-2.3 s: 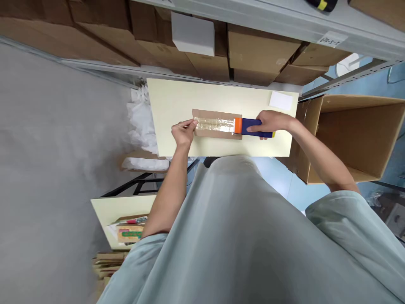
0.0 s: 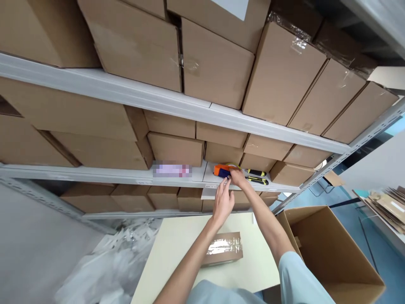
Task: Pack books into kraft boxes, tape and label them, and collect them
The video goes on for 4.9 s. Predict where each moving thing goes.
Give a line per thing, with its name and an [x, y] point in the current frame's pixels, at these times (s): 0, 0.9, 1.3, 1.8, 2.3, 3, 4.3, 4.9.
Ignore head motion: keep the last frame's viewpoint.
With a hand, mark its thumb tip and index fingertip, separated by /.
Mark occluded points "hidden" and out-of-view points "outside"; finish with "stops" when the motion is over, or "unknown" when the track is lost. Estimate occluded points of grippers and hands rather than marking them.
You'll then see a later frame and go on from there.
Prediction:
small kraft box with white label: [223, 248] [227, 243] [227, 247] [227, 237] [225, 254] [228, 248] [217, 243] [217, 243]
orange and blue tape dispenser: [224, 171] [228, 170] [228, 170] [228, 170] [228, 170] [228, 170] outside outside
left hand: [231, 191]/[232, 179] [223, 247]/[209, 249] [212, 250]/[210, 250] [206, 258]/[207, 251] [206, 280]/[204, 275] [224, 231]/[218, 224] outside outside
right hand: [229, 176]/[228, 170] [235, 244]/[245, 235] [243, 242]/[246, 238] [245, 251]/[245, 249] [240, 274]/[239, 270] [234, 185]/[231, 177] outside outside

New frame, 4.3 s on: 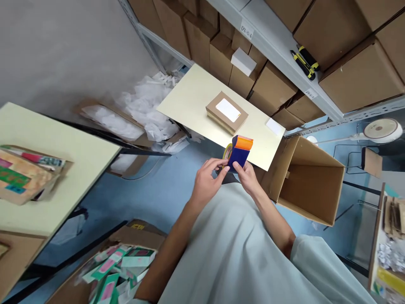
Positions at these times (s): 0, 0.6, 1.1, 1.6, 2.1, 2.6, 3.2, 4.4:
small kraft box with white label: [227, 112] [227, 112] [227, 112] [227, 112] [227, 112] [227, 112] [227, 112] [219, 105]
orange and blue tape dispenser: [238, 152] [250, 164] [263, 146] [253, 146] [251, 141] [248, 141] [250, 142] [255, 120]
left hand: [227, 165]/[228, 160] [243, 167]/[245, 152] [260, 139]/[259, 142] [237, 144]/[240, 145] [222, 136]/[222, 137] [221, 128]/[223, 129] unknown
right hand: [233, 162]/[227, 159] [252, 178]/[248, 172] [263, 159]/[259, 154] [258, 154]/[257, 153] [247, 147]/[250, 146] [244, 147]/[247, 146] [243, 150]/[244, 148] [254, 126]/[256, 124]

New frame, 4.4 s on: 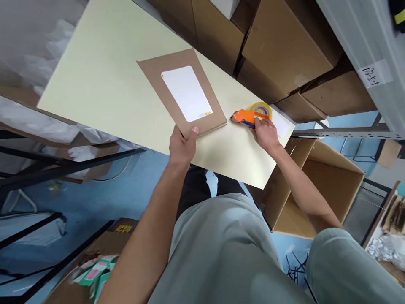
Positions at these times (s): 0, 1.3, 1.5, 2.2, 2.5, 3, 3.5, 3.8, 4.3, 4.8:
small kraft box with white label: [184, 93] [174, 111] [175, 111] [152, 112] [164, 120] [165, 120] [158, 103] [147, 101] [134, 98] [129, 101]
orange and blue tape dispenser: [252, 117] [249, 148] [248, 123] [212, 151] [212, 164] [239, 122] [211, 142] [210, 141] [229, 115] [220, 106]
left hand: [198, 126]/[190, 121] [146, 96]/[148, 89] [148, 96]/[148, 88] [201, 129]/[200, 124] [203, 150]/[199, 144] [203, 151]/[198, 146] [187, 116]/[180, 103] [188, 103]/[189, 101] [190, 123]/[190, 105] [176, 118]/[188, 112]
right hand: [250, 128]/[253, 125] [247, 157]/[249, 156] [248, 135]/[250, 133] [213, 162]/[211, 160] [222, 170]/[213, 166] [245, 130]/[240, 131] [218, 153]/[209, 146] [215, 154]/[204, 148] [231, 119]/[227, 125] [217, 115]/[221, 123]

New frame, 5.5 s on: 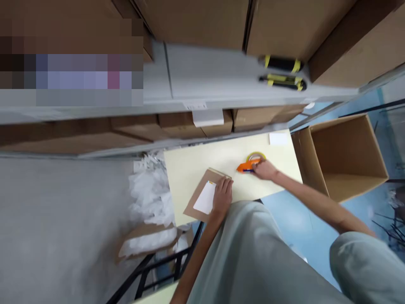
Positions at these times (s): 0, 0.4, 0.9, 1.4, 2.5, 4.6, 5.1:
small kraft box with white label: [206, 196] [198, 205] [221, 244] [221, 244] [217, 186] [273, 163] [276, 162]
orange and blue tape dispenser: [252, 164] [245, 172] [232, 70] [224, 68] hidden hidden hidden
left hand: [229, 189]/[233, 183] [224, 191]/[234, 183] [234, 128]/[228, 107] [219, 161]/[214, 150] [219, 176]/[211, 170] [270, 166]/[256, 160] [263, 167]/[254, 168]
right hand: [251, 173]/[255, 169] [239, 174]/[239, 176] [234, 85]/[246, 85] [231, 91]/[231, 70] [230, 185]/[224, 179] [278, 157]/[270, 156] [288, 161]/[284, 152]

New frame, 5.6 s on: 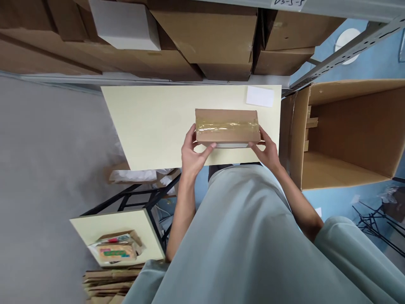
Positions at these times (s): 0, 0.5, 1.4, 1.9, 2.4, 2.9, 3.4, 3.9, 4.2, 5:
small kraft box with white label: [227, 127] [226, 136] stops
white label with yellow corner: [259, 96] [259, 96] [258, 95] [259, 93] [233, 92] [234, 92] [238, 95] [210, 112] [170, 181] [276, 194]
left hand: [216, 141]/[197, 124] [212, 126]/[204, 118] [247, 101]/[247, 101] [247, 97]/[245, 99] unknown
right hand: [248, 141]/[254, 124] [253, 119]/[250, 125] [269, 100]/[269, 98] [273, 95]/[270, 96] [246, 97]/[247, 83] [250, 102]/[246, 86] [250, 102]/[248, 85] [252, 104]/[251, 88] [251, 102]/[255, 90] [299, 197]/[277, 184]

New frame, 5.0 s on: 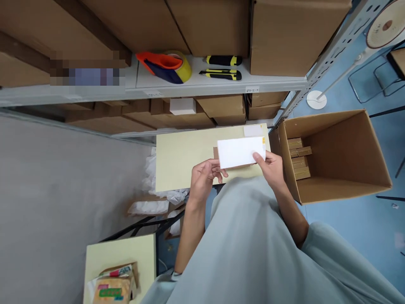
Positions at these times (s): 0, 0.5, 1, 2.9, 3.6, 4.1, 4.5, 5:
white label with yellow corner: [241, 152] [239, 153] [227, 171] [174, 159] [215, 158] [223, 161] [232, 170] [230, 177]
left hand: [213, 162]/[223, 166] [222, 172]/[218, 174] [223, 176]/[221, 179] unknown
right hand: [252, 153]/[250, 160] [250, 154]/[249, 163] [230, 168]/[234, 170] [180, 158]/[182, 162] [219, 173]/[217, 178] [235, 165]/[231, 168] [240, 161]/[236, 163] [243, 167]/[243, 170]

